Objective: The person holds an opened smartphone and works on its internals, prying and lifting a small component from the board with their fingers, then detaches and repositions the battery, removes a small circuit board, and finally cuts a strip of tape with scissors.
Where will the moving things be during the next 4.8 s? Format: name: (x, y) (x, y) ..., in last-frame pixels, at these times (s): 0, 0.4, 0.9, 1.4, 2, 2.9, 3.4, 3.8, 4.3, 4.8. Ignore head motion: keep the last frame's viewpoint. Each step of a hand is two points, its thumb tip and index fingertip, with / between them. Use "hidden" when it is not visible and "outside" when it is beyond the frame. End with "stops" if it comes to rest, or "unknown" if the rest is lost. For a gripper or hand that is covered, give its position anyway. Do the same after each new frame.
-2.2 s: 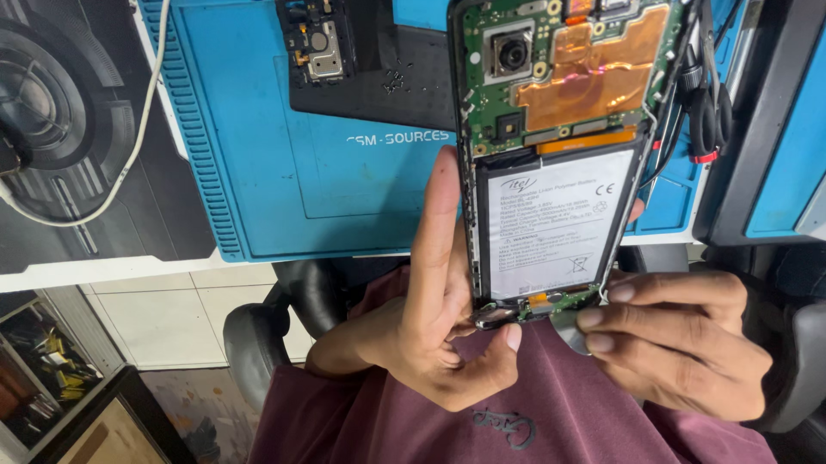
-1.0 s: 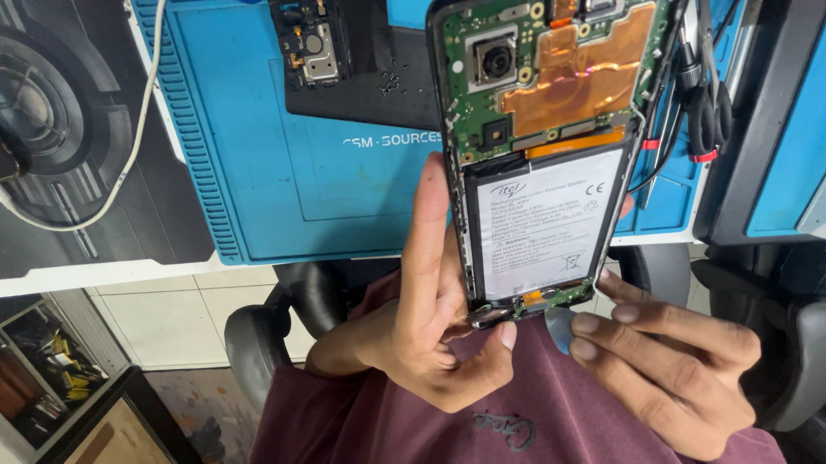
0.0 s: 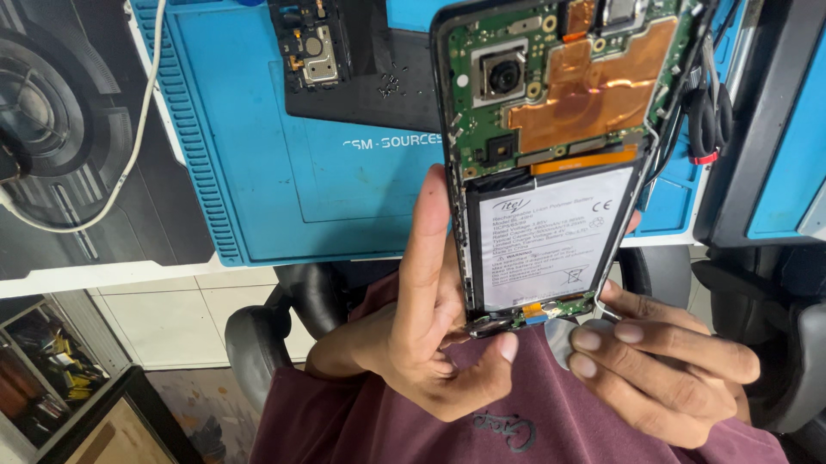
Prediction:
opened smartphone: (554, 173) (558, 181) (555, 171) (507, 103) (462, 120) (479, 90) (482, 103) (486, 111) stops
thin metal prying pick: (561, 340) (561, 340) (563, 336) (547, 264) (513, 221) (508, 202) (505, 213) (502, 222) (501, 228) (501, 229)
left hand: (509, 331)/(427, 183) (521, 316)/(437, 188) (529, 311)/(429, 181) (501, 268)/(413, 126) (485, 226)/(412, 122) (476, 202)/(440, 131) (484, 226)/(479, 196) (480, 226)/(477, 203) (480, 228)/(463, 211) (479, 224)/(466, 190)
right hand: (572, 335)/(575, 348) (578, 341)/(577, 346) (567, 357)/(571, 337) (551, 264)/(574, 264) (515, 217)/(525, 217) (519, 203)/(521, 202) (520, 215)/(520, 206) (522, 235)/(513, 217) (510, 234)/(513, 226) (506, 239)/(515, 234)

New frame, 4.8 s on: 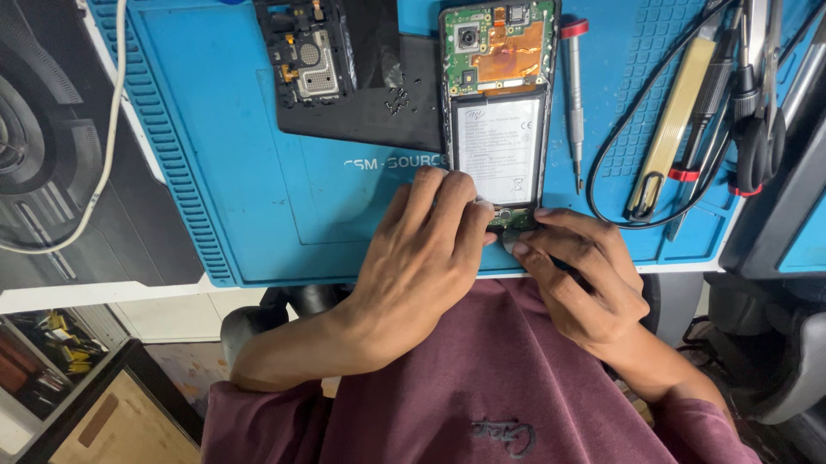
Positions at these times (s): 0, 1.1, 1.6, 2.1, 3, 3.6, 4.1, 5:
opened smartphone: (496, 116) (501, 113) (502, 110) (511, 98) (512, 97) (507, 97) stops
left hand: (488, 236)/(477, 201) (485, 225)/(473, 215) (492, 231)/(476, 214) (490, 234)/(486, 206) (485, 225)/(482, 206) (510, 235)/(504, 205) (508, 234)/(508, 206) (508, 221)/(503, 190)
right hand: (516, 251)/(527, 249) (518, 252)/(531, 250) (519, 254)/(531, 253) (582, 218)/(585, 214) (535, 218)/(554, 196) (543, 216)/(548, 198) (537, 221)/(539, 199) (541, 217)/(537, 196)

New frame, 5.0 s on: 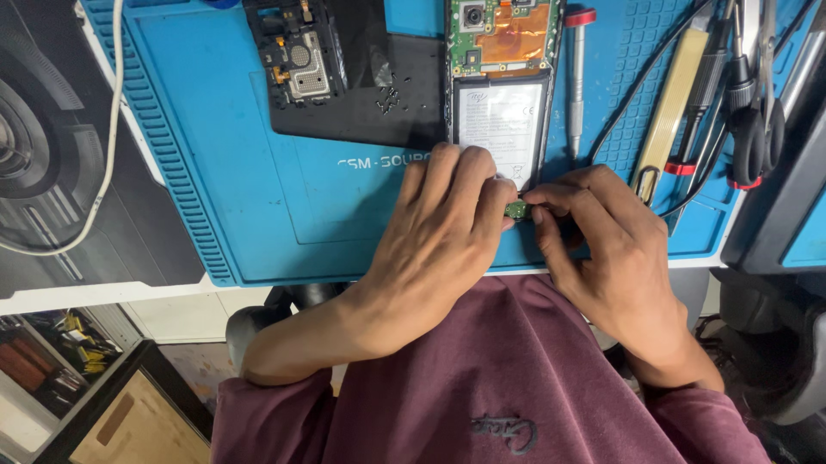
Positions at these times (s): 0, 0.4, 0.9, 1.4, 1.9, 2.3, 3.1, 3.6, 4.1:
left hand: (505, 218)/(499, 187) (471, 232)/(486, 204) (466, 241)/(475, 212) (470, 236)/(475, 209) (468, 233)/(473, 204) (478, 231)/(475, 199) (467, 233)/(472, 209) (466, 224)/(467, 201) (461, 221)/(465, 202)
right hand: (539, 214)/(534, 193) (543, 224)/(567, 204) (541, 234)/(541, 222) (548, 233)/(538, 216) (528, 255)/(529, 243) (522, 249)/(533, 252) (522, 245)/(528, 235) (506, 244)/(520, 248) (505, 234)/(513, 237)

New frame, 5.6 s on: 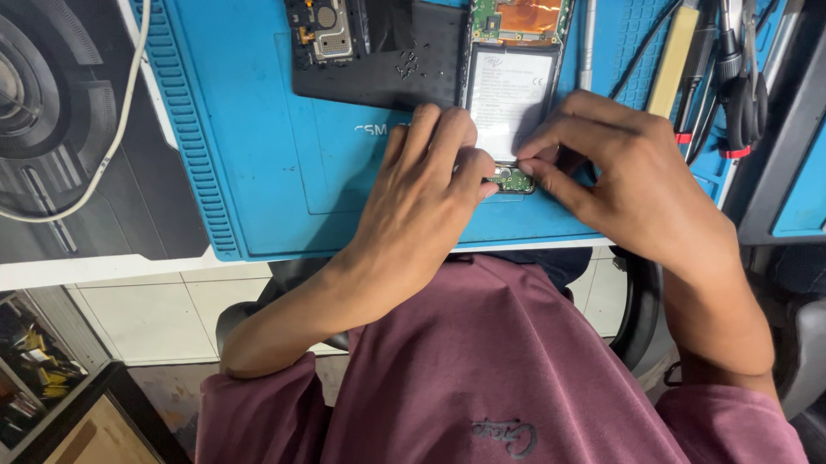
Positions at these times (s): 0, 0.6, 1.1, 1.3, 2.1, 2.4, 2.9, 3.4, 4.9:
opened smartphone: (514, 67) (513, 66) (512, 68) (508, 69) (502, 74) (499, 75) (495, 78) (495, 81) (510, 72)
left hand: (493, 189)/(473, 176) (493, 187)/(474, 175) (495, 187)/(484, 178) (494, 198)/(505, 177) (482, 197)/(500, 164) (478, 191)/(488, 163) (464, 195)/(481, 165) (471, 207)/(477, 180) (496, 112)/(470, 127)
right hand: (531, 170)/(530, 149) (535, 188)/(528, 150) (538, 191)/(548, 165) (541, 187)/(544, 165) (537, 195)/(539, 171) (535, 204)/(543, 182) (531, 202)/(537, 180) (529, 204)/(539, 183) (529, 166)/(542, 130)

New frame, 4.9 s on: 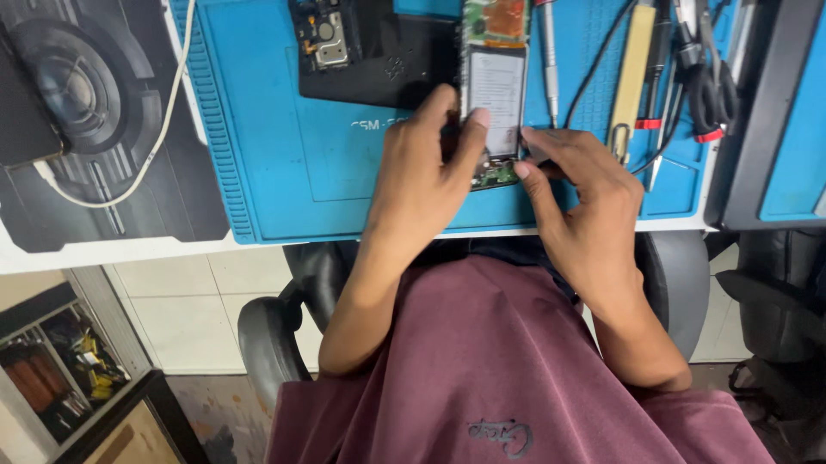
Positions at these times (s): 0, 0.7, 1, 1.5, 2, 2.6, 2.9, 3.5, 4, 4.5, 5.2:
opened smartphone: (496, 77) (349, 123) (353, 164) (375, 205) (428, 186) (486, 241) (498, 245) (499, 267) (502, 265) (502, 266) (514, 266)
left hand: (485, 114)/(464, 129) (372, 173)/(344, 86) (422, 214)/(346, 111) (379, 291)/(346, 156) (323, 242)/(415, 149) (492, 214)/(502, 214) (501, 211)/(522, 189) (509, 214)/(549, 173) (513, 206)/(550, 163) (502, 216)/(535, 180) (494, 236)/(521, 178)
right hand: (519, 162)/(528, 128) (521, 147)/(520, 130) (511, 171)/(529, 132) (498, 166)/(509, 111) (512, 148)/(518, 111) (514, 249)/(511, 202) (552, 230)/(561, 196) (572, 232)/(564, 176) (592, 239)/(570, 178) (547, 211)/(551, 177) (558, 240)/(586, 204)

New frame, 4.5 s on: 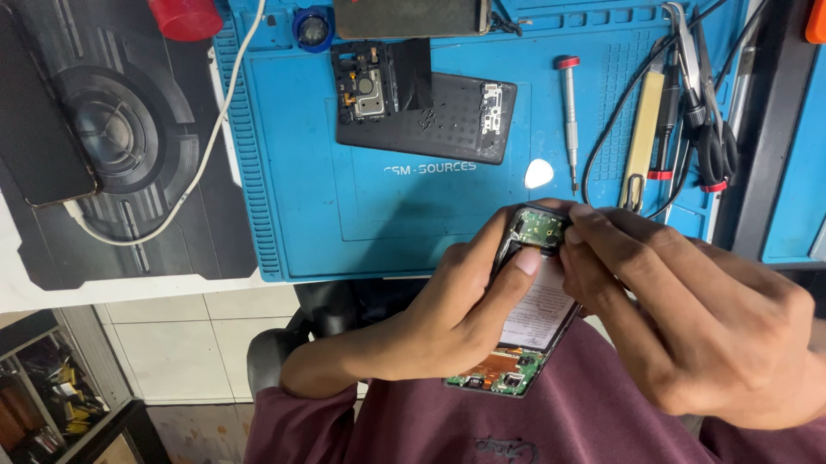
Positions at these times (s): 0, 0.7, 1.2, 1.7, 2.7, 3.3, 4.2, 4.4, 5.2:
opened smartphone: (529, 307) (546, 309) (543, 305) (535, 293) (540, 266) (541, 274) stops
left hand: (526, 258)/(555, 223) (527, 281)/(551, 226) (524, 274)/(544, 216) (503, 245)/(531, 197) (514, 257)/(522, 195) stops
right hand: (574, 257)/(580, 227) (584, 283)/(614, 252) (584, 267)/(619, 228) (566, 239)/(583, 194) (560, 224)/(572, 190) (556, 224)/(577, 187) (551, 230)/(578, 197) (553, 231)/(579, 196) (563, 235)/(586, 200)

